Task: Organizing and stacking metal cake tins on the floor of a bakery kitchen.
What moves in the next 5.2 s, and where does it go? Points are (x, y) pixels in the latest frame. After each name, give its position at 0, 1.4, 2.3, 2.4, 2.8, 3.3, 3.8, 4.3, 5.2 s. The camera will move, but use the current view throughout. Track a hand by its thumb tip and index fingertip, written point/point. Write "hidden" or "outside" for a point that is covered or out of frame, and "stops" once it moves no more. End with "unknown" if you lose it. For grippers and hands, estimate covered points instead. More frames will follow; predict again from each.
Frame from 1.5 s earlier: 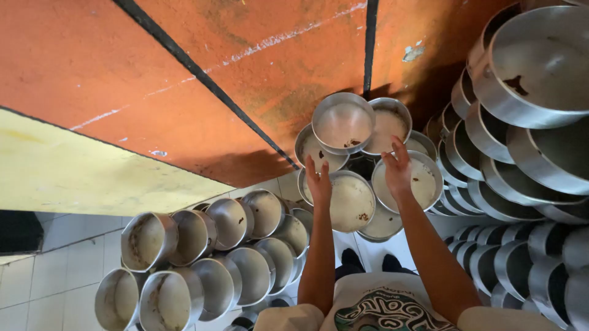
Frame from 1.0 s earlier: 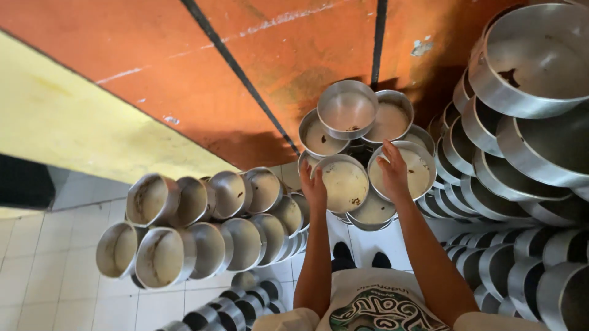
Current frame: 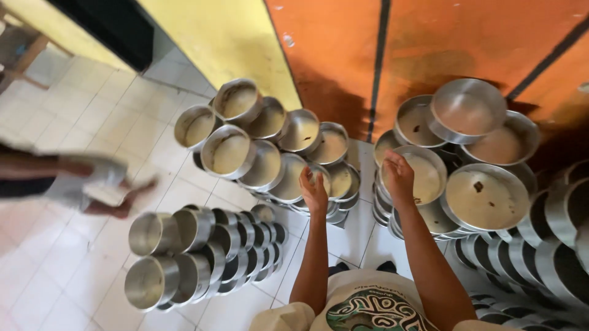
left hand: (320, 174)/(307, 167) (250, 192)/(244, 190) (230, 184)/(230, 183) (229, 181)/(230, 181) (215, 177)/(216, 175) (212, 168)/(208, 168) (214, 161)/(208, 163) (214, 160)/(214, 159) (218, 154)/(215, 154)
right hand: (387, 162)/(387, 152) (304, 158)/(303, 157) (279, 136)/(278, 137) (279, 136)/(277, 137) (273, 132)/(272, 132) (258, 125)/(260, 118) (248, 129)/(254, 122) (247, 132)/(248, 127) (257, 130)/(259, 125)

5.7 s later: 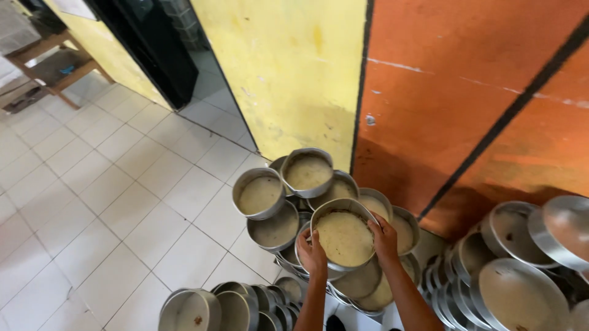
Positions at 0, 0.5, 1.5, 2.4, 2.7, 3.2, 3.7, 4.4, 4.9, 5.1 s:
round metal cake tin with brown crust ring: (343, 234) (406, 254) (488, 308) outside outside outside outside outside outside outside
left hand: (314, 231)/(311, 230) (355, 242)/(348, 239) (399, 266)/(396, 259) (424, 299)/(421, 290) (440, 301)/(440, 294) (494, 317)/(490, 309) outside/(549, 330) (586, 327)/(579, 313) outside outside/(588, 310)
right hand: (370, 220)/(369, 212) (419, 235)/(415, 226) (488, 285)/(485, 274) outside outside outside outside outside outside outside

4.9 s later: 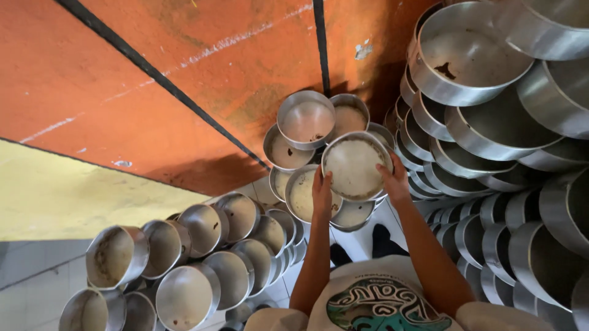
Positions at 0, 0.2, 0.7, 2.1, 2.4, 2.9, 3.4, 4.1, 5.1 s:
round metal cake tin with brown crust ring: (356, 166) (355, 162) (357, 155) (361, 152) (361, 152) (355, 147) stops
left hand: (329, 174)/(326, 163) (330, 170)/(326, 161) (337, 166)/(330, 156) (337, 170)/(331, 159) (335, 172)/(326, 164) (330, 176)/(323, 166) (318, 184)/(313, 174) (321, 201)/(315, 191) (283, 255)/(279, 244)
right hand: (379, 165)/(385, 151) (378, 160)/(387, 147) (378, 153)/(387, 140) (381, 159)/(396, 143) (382, 162)/(398, 146) (379, 171)/(401, 152) (362, 179)/(376, 157) (362, 187)/(375, 165) (319, 231)/(325, 212)

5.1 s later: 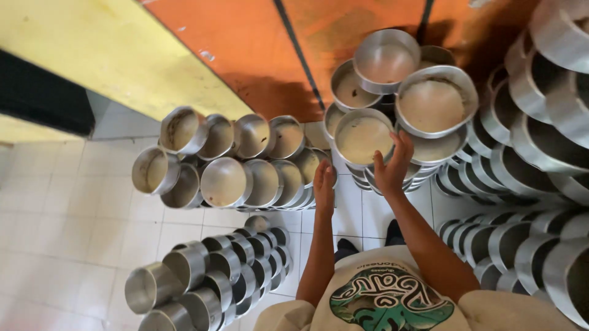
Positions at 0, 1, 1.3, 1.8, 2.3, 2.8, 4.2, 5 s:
round metal cake tin with pale yellow base: (225, 182) (225, 182) (225, 182) (225, 182) (225, 182) (225, 182) (229, 168) (230, 168)
left hand: (328, 170)/(325, 161) (265, 186)/(265, 179) (251, 193)/(253, 186) (231, 198)/(232, 194) (223, 202)/(224, 200) (207, 195)/(208, 194) (216, 184)/(214, 184) (219, 185)/(216, 187)
right hand: (375, 153)/(391, 134) (291, 167)/(293, 149) (277, 165)/(275, 147) (271, 148)/(266, 131) (263, 145)/(260, 137) (246, 143)/(244, 138) (232, 157)/(234, 144) (226, 155)/(227, 144)

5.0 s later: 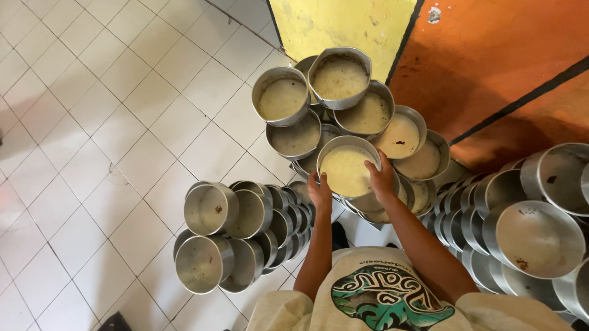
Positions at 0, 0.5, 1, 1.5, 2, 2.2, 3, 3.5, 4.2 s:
round metal cake tin with pale yellow base: (349, 167) (365, 177) (398, 192) (431, 209) (441, 222) (441, 227) (451, 246) (479, 244) (520, 239)
left hand: (324, 174)/(317, 171) (337, 181)/(331, 177) (366, 191)/(360, 185) (396, 203)/(388, 196) (403, 214)/(395, 206) (403, 216)/(396, 208) (413, 229)/(407, 219) (438, 229)/(433, 218) (473, 228)/(466, 216)
right hand: (366, 162)/(372, 148) (386, 172)/(393, 158) (423, 190)/(432, 176) (458, 209)/(469, 196) (472, 227)/(482, 213) (471, 234)/(483, 220) (474, 259)/(498, 248) (503, 260)/(529, 254) (545, 261)/(572, 250)

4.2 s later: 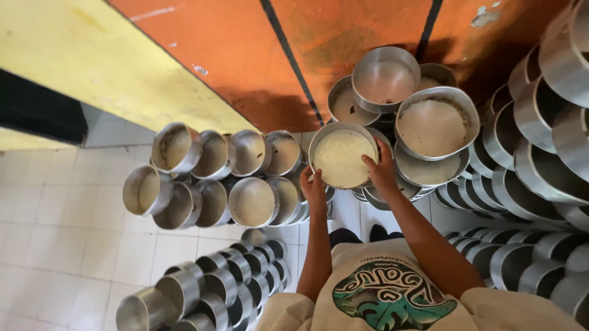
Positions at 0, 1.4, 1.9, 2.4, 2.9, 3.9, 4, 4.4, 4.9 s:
round metal cake tin with pale yellow base: (342, 155) (353, 121) (352, 119) (351, 119) (351, 118) (355, 124) stops
left hand: (318, 170)/(313, 165) (328, 135)/(326, 133) (327, 131)/(324, 129) (325, 133)/(324, 130) (326, 135)/(325, 130) (324, 140)/(315, 137) (325, 140)/(315, 137) (324, 147)/(313, 143) (323, 158)/(315, 153)
right hand: (364, 157)/(373, 137) (376, 127)/(384, 110) (376, 124)/(383, 109) (378, 126)/(382, 109) (379, 123)/(383, 108) (383, 132)/(391, 119) (382, 134)/(392, 120) (382, 138)/(396, 119) (391, 148)/(402, 132)

